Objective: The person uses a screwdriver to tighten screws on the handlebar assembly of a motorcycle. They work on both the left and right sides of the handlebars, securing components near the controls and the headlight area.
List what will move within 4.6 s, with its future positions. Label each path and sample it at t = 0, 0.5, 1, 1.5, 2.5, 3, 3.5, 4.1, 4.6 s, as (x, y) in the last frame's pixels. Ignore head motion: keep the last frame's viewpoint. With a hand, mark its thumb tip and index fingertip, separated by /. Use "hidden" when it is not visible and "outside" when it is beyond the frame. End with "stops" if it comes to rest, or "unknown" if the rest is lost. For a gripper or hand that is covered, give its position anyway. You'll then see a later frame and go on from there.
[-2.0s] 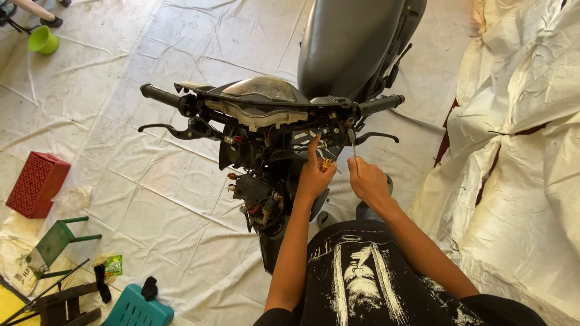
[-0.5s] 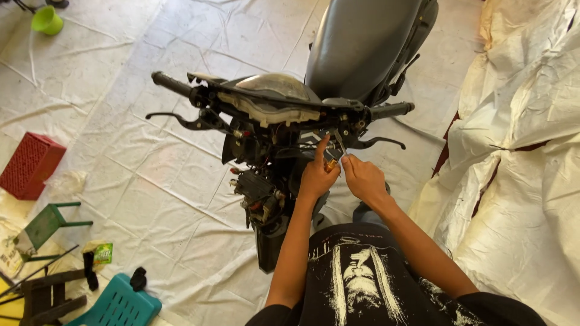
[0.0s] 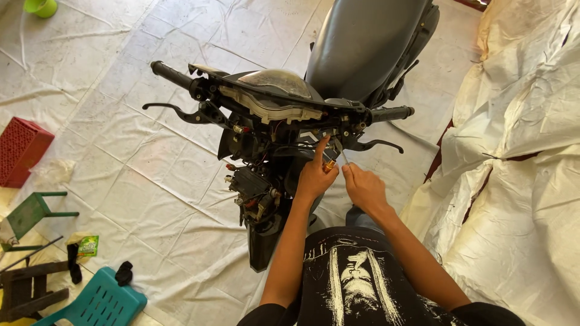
slim grey brush-like tool: (343, 153) (341, 153) (343, 157) (348, 145) (358, 142) (352, 141) (349, 131) (348, 139) (349, 153)
right hand: (342, 166)/(351, 179) (341, 164)/(350, 178) (342, 171)/(349, 184) (348, 155)/(359, 169) (369, 150)/(366, 157) (360, 147)/(367, 144) (362, 136)/(360, 138) (359, 147)/(362, 150) (354, 164)/(357, 169)

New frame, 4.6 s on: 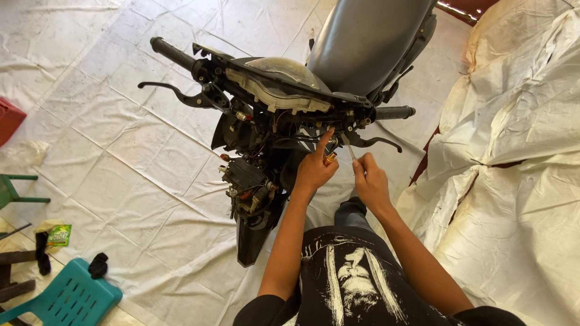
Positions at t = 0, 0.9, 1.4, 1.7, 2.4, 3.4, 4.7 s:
small clear spray bottle with gold top: (330, 159) (328, 165) (306, 174) (307, 178) (308, 199) (312, 202) (322, 194)
slim grey brush-like tool: (351, 150) (347, 147) (334, 162) (341, 157) (352, 154) (330, 152) (363, 162)
left hand: (336, 164)/(333, 131) (336, 168)/(328, 134) (315, 174)/(294, 143) (317, 174)/(293, 149) (320, 186)/(320, 182) (324, 189)/(325, 192) (330, 179)/(331, 182)
right hand: (356, 162)/(358, 167) (353, 159)/(351, 163) (339, 169)/(337, 173) (345, 168)/(344, 173) (353, 168)/(350, 173) (332, 165)/(330, 171) (364, 173)/(365, 179)

